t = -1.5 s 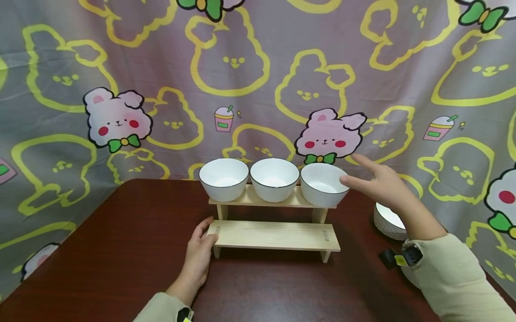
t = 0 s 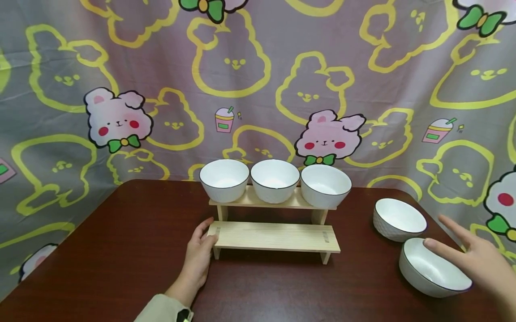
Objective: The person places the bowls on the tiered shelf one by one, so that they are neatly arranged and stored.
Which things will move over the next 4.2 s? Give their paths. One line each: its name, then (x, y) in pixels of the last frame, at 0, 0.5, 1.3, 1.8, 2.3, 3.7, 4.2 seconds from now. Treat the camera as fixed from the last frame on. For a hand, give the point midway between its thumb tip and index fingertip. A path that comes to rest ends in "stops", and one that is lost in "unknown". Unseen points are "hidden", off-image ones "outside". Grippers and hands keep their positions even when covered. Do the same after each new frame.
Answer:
white bowl with dark rim: (434, 267) (434, 267) (432, 269) (431, 268) (428, 267) (408, 254) (391, 246)
right hand: (436, 225) (436, 245) (430, 254) (432, 255) (431, 254) (408, 239) (391, 232)

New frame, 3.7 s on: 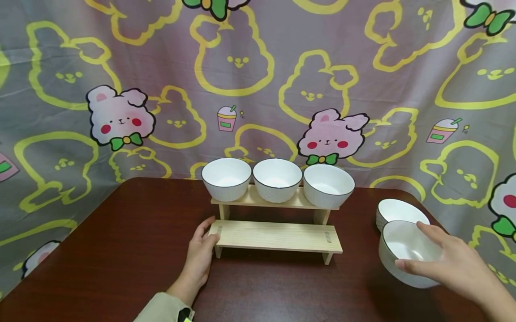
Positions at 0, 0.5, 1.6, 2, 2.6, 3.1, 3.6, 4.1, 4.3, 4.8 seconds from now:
white bowl with dark rim: (414, 254) (398, 245) (350, 237) (326, 237) (292, 236) (267, 235) (252, 235) (245, 233) stops
right hand: (412, 240) (395, 232) (343, 227) (317, 228) (285, 228) (261, 227) (244, 230) (235, 229) stops

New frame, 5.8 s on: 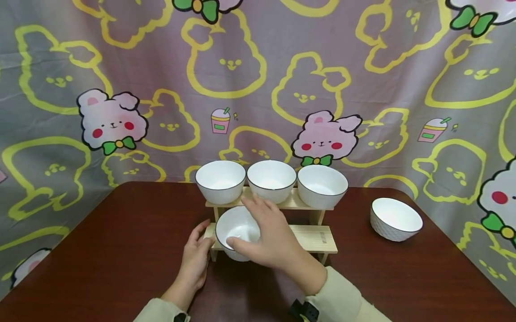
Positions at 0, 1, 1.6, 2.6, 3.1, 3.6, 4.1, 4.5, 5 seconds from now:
right hand: (235, 220) (308, 175) (358, 171) (416, 187) (415, 201) (402, 209) (394, 211) (391, 214) (395, 215)

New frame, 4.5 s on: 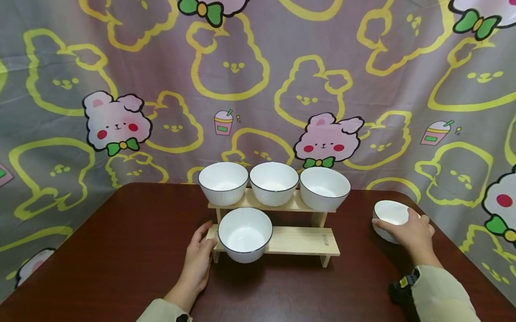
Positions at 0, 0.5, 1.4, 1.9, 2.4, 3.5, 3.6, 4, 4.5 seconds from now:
white bowl with dark rim: (397, 222) (396, 222) (397, 217) (394, 211) (392, 206) (330, 228) (325, 230) (310, 237) (302, 239)
right hand: (393, 216) (398, 218) (399, 211) (399, 202) (397, 193) (331, 219) (326, 222) (310, 232) (302, 234)

